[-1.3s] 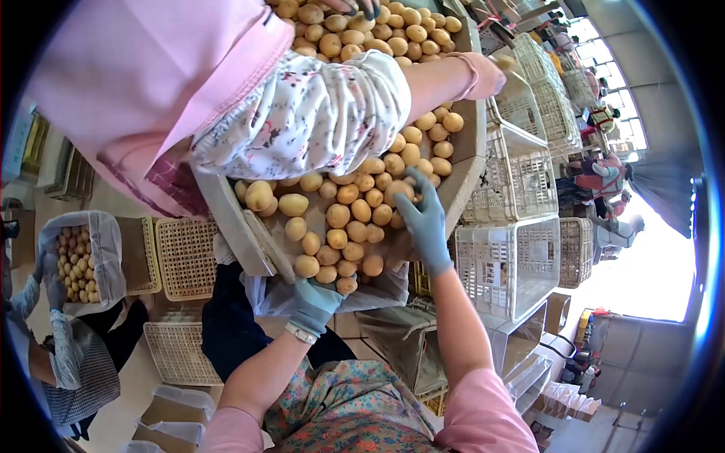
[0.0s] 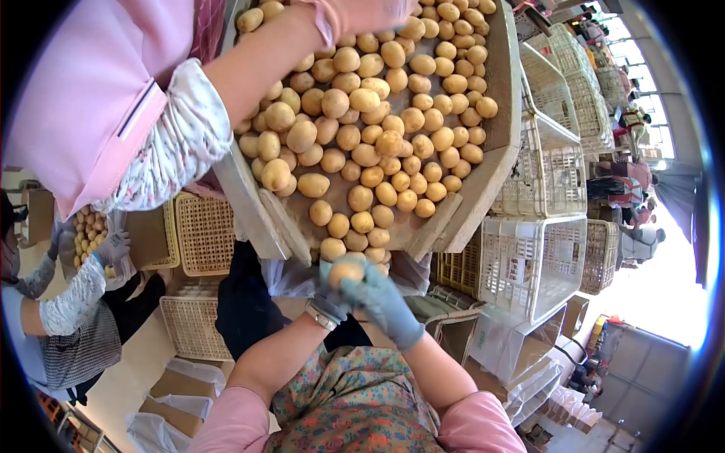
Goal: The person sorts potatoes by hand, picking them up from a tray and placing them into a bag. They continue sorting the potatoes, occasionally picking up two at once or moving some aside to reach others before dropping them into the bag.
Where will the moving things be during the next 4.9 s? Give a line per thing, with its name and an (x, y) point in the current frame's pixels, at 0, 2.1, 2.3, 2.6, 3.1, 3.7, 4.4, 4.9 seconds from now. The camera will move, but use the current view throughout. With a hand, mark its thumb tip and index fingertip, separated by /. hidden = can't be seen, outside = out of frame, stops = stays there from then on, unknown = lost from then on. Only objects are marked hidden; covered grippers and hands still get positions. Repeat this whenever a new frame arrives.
small tan potato: hidden (381, 273) (381, 272) (421, 298) hidden hidden hidden hidden
blemished yellow potato: hidden hidden hidden (364, 261) (353, 264) (344, 262) (444, 326) hidden
left hand: (340, 252)/(355, 233) (333, 245)/(369, 236) (364, 260)/(372, 243) (332, 243)/(364, 230) (319, 253)/(345, 236) (320, 253)/(347, 237) (323, 245)/(356, 231) (327, 249)/(354, 233)
right hand: (346, 285)/(343, 265) (388, 296)/(397, 281) (368, 282)/(393, 262) (422, 298)/(419, 294) (368, 251)/(376, 235) (330, 280)/(345, 251) (453, 312)/(448, 313) (335, 295)/(324, 275)

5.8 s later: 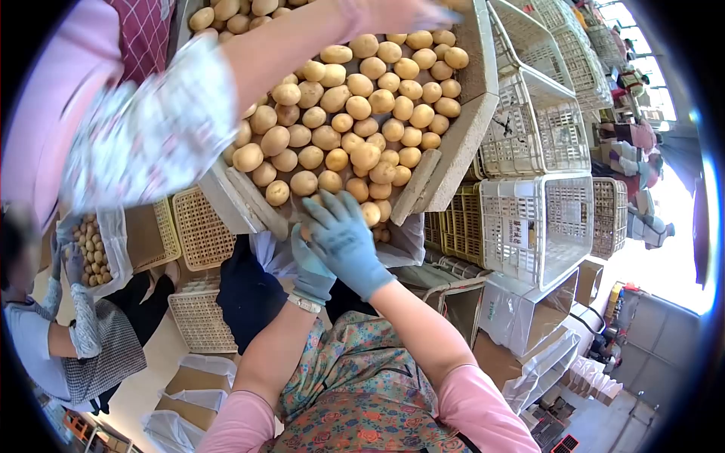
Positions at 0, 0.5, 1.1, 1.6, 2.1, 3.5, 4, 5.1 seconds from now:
potato with dark mark: hidden (362, 213) (363, 221) (363, 224) (453, 316) hidden hidden hidden
left hand: (301, 220)/(329, 203) (299, 217)/(331, 200) (297, 220)/(327, 204) (294, 229)/(320, 220) (296, 220)/(333, 203) (299, 219)/(332, 202) (299, 218)/(330, 199) (300, 220)/(324, 207)
right hand: (316, 234)/(310, 217) (412, 176)/(419, 153) (351, 234)/(372, 198) (362, 241)/(363, 202) (457, 304)/(448, 302) (338, 146)/(338, 130) (436, 130)/(434, 109) (407, 255)/(409, 229)

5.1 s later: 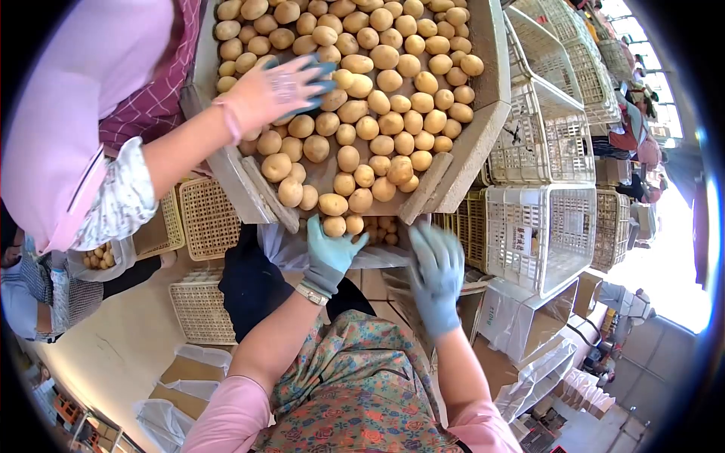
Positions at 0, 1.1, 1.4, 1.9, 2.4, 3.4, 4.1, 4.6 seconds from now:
oblong tan potato: hidden hidden hidden hidden hidden hidden (296, 181) (336, 231)
right hand: (415, 254)/(419, 229) (424, 193)/(426, 172) (333, 233)/(330, 208) (308, 173)/(337, 141) (396, 239)/(389, 214) (351, 231)/(345, 191) (305, 221)/(298, 202) (339, 228)/(333, 200)

